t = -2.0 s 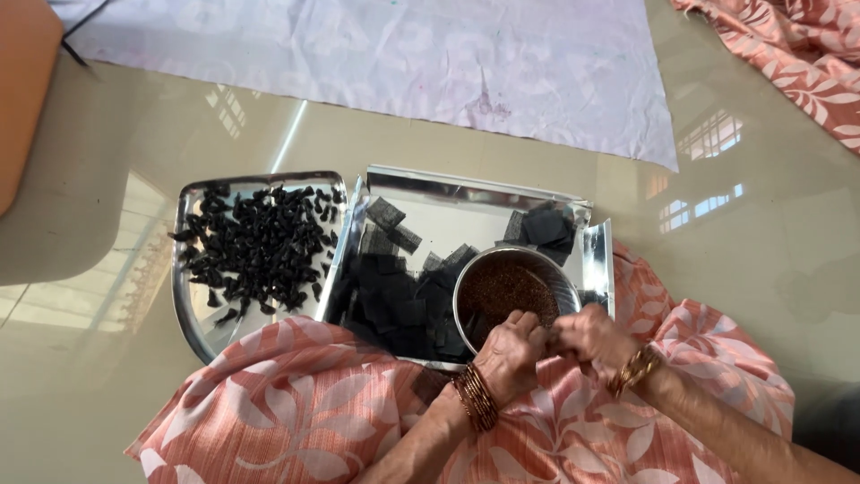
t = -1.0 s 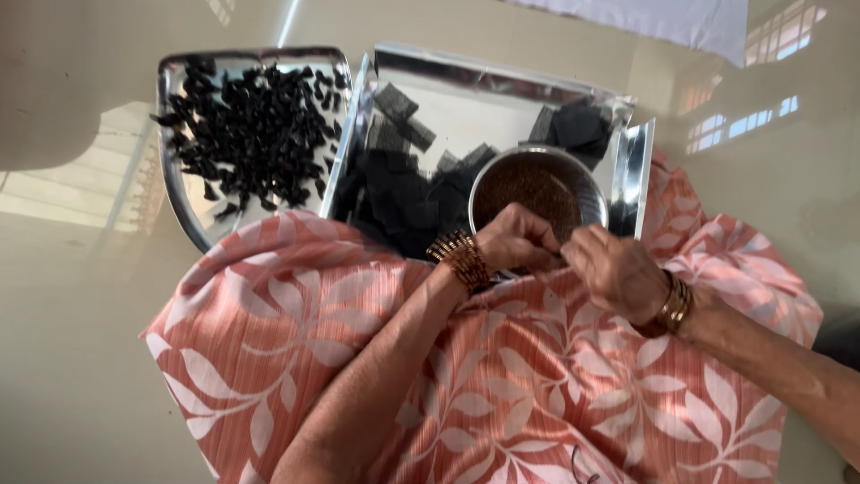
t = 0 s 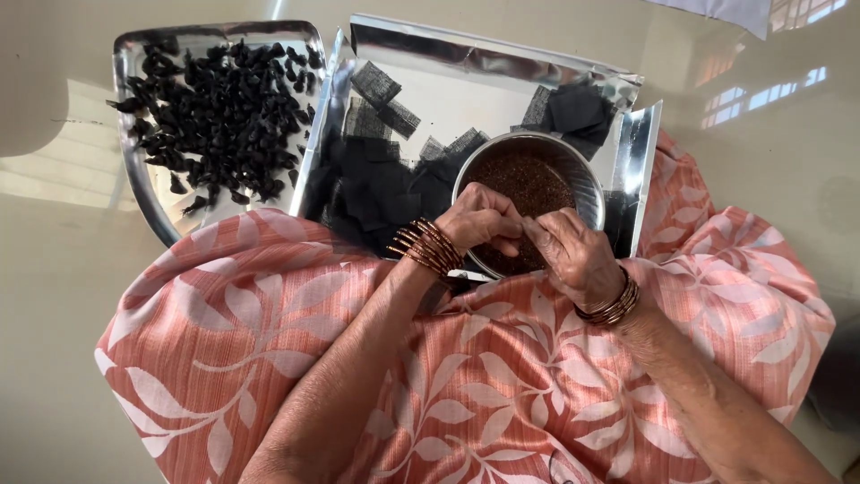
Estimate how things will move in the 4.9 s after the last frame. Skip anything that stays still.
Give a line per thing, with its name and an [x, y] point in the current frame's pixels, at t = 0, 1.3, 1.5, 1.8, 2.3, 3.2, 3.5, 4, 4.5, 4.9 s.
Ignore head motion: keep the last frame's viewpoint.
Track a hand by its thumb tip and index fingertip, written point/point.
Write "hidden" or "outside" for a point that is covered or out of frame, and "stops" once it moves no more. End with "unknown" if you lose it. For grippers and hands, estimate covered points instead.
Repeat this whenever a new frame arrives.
small black cloth bundle: [521, 230] [521, 248] [524, 255] [556, 252] [535, 250] [537, 250] [534, 256] [534, 253] [539, 247] hidden
left hand: [518, 225]/[520, 230] [519, 238]/[519, 240] [525, 248]/[526, 249] [553, 281]/[551, 244] [528, 240]/[527, 243] [525, 235]/[527, 238] [526, 251]/[529, 243] [529, 251]/[524, 250] [525, 240]/[530, 237] [363, 73]/[371, 94]
right hand: [543, 245]/[527, 212] [539, 265]/[533, 232] [532, 260]/[535, 246] [561, 237]/[557, 249] [539, 250]/[532, 235] [545, 244]/[551, 241] [539, 246]/[541, 251] [540, 247]/[541, 260] [546, 240]/[545, 261] [559, 224]/[553, 244]

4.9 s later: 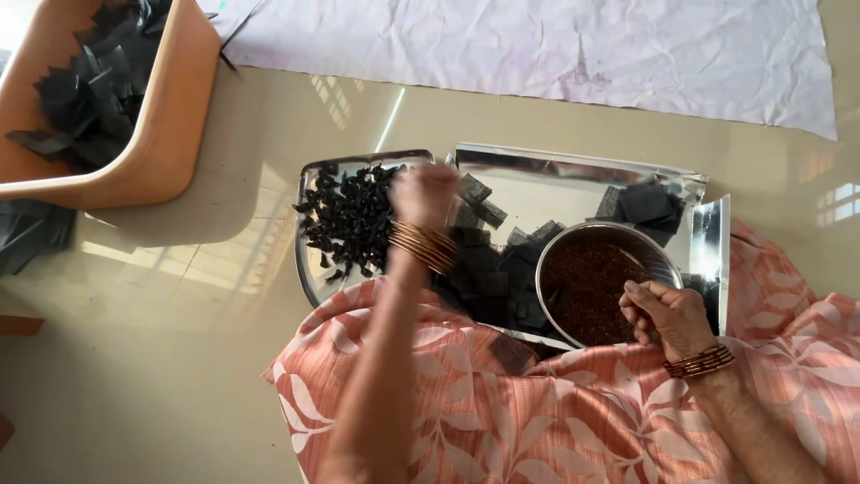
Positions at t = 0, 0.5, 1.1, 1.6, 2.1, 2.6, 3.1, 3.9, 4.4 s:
black cloth square: hidden hidden hidden hidden [557, 283] [597, 314] [595, 314] [591, 314] [586, 320]
left hand: [451, 168]/[456, 183] [337, 206]/[331, 207] [349, 165]/[352, 163] [433, 199]/[434, 203] [545, 255]/[552, 261] [587, 306]/[588, 298] [581, 305]/[588, 290] [565, 315]/[575, 304] [565, 326]/[575, 305]
right hand: [630, 287]/[626, 307] [623, 282]/[621, 299] [616, 270]/[615, 286] [626, 273]/[628, 287] [611, 277]/[623, 290] [586, 304]/[604, 298] [590, 308]/[599, 302] [589, 311]/[603, 307] [589, 317]/[599, 314]

